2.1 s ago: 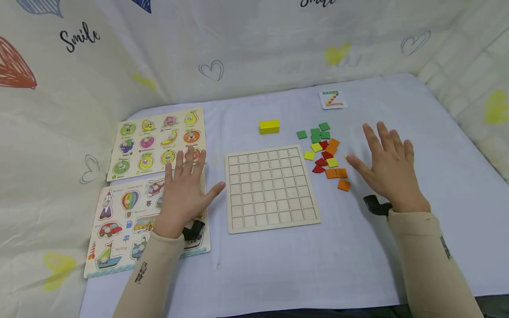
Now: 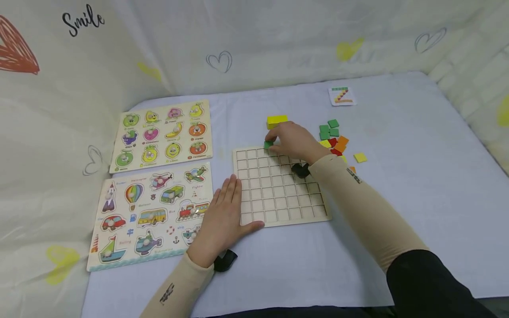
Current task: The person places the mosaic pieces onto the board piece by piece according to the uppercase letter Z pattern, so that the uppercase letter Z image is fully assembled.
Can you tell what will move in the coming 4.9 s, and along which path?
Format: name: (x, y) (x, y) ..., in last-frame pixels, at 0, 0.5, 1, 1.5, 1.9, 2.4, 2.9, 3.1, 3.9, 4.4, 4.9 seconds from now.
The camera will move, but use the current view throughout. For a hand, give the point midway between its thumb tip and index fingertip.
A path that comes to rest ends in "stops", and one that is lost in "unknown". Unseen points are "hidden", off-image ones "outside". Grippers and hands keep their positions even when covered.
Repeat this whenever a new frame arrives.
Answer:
green square tile: (268, 145) (251, 153) stops
green square tile: (324, 135) (324, 135) (324, 135) (330, 134) (334, 134) (327, 135) (280, 146) (269, 150) (264, 152) stops
green square tile: (334, 132) (334, 132) (334, 132) (334, 132) (334, 132) (334, 132) (334, 132) (334, 132) (334, 132) (351, 131) (344, 133)
right hand: (275, 147) (257, 155) (274, 148) (321, 137) (338, 137) (334, 137) (287, 148) (277, 152) (303, 138) (348, 135) (348, 135)

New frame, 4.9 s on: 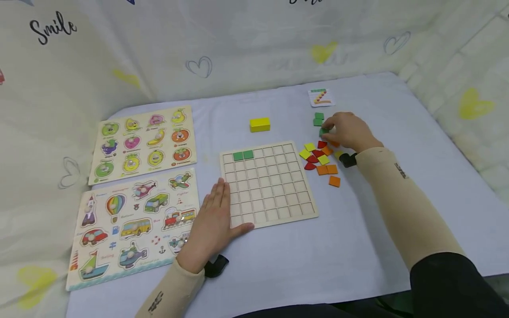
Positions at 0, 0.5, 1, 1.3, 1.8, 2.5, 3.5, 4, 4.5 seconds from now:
green square tile: (323, 132) (273, 146) (258, 152) stops
green square tile: (318, 122) (318, 122) (318, 122) (318, 122) (320, 122) (321, 122) (278, 147) (269, 151) (269, 151)
right hand: (329, 134) (279, 149) (264, 154) (268, 153) (304, 132) (329, 124) (285, 148) (277, 152) (282, 146)

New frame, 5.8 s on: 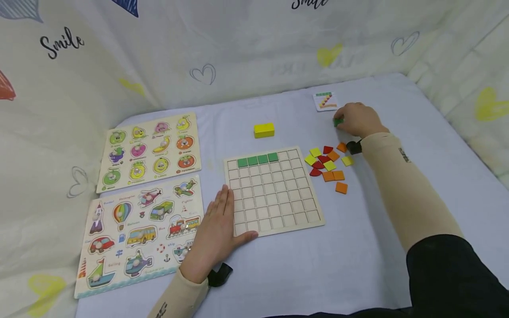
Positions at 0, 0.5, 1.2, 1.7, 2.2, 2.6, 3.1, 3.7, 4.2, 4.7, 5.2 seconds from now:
green square tile: (338, 121) (320, 130) (285, 154) stops
red quarter-circle tile: (328, 149) (328, 149) (328, 149) (328, 149) (328, 149) (328, 149) (328, 148) (325, 149) (305, 155) (286, 162) (284, 162)
right hand: (345, 122) (327, 132) (290, 158) (287, 156) (317, 148) (331, 150) (336, 150) (331, 153) (311, 158) (292, 165) (289, 166)

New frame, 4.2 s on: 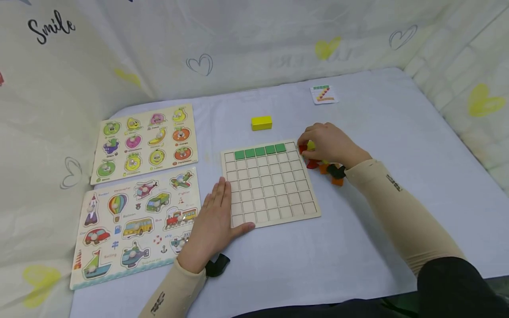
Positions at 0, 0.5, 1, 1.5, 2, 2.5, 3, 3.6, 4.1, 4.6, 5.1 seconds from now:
red quarter-circle tile: (303, 148) (284, 155) stops
yellow square tile: (311, 145) (311, 145) (311, 145) (311, 145) (314, 142) (314, 143) (309, 144) (281, 156) (272, 158) stops
right hand: (309, 152) (290, 159) (288, 159) (305, 153) (317, 146) (322, 144) (316, 145) (288, 159) (279, 161) (286, 157) (318, 153)

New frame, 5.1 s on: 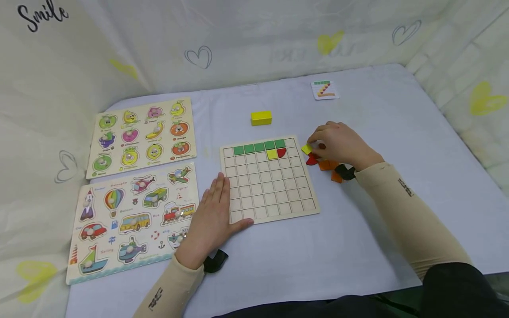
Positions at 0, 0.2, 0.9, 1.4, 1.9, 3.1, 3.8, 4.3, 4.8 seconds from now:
red quarter-circle tile: hidden (323, 145) (324, 144) (316, 144) (315, 143) (278, 160) (273, 162) stops
right hand: (318, 150) (326, 148) (330, 146) (326, 145) (322, 146) (283, 165) (278, 167) (313, 152) (314, 151)

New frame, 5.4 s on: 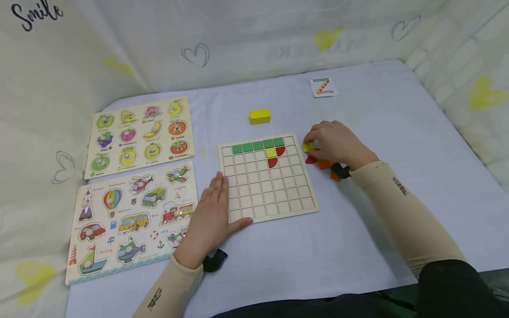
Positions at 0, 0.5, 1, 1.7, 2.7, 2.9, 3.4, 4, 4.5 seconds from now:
yellow square tile: (308, 147) (279, 156) (261, 164) stops
red quarter-circle tile: (310, 160) hidden hidden hidden (310, 156) (308, 154) (276, 167) (263, 173) (263, 175)
right hand: (314, 149) (286, 159) (268, 167) (292, 159) (315, 159) (314, 158) (280, 172) (267, 177) (272, 174)

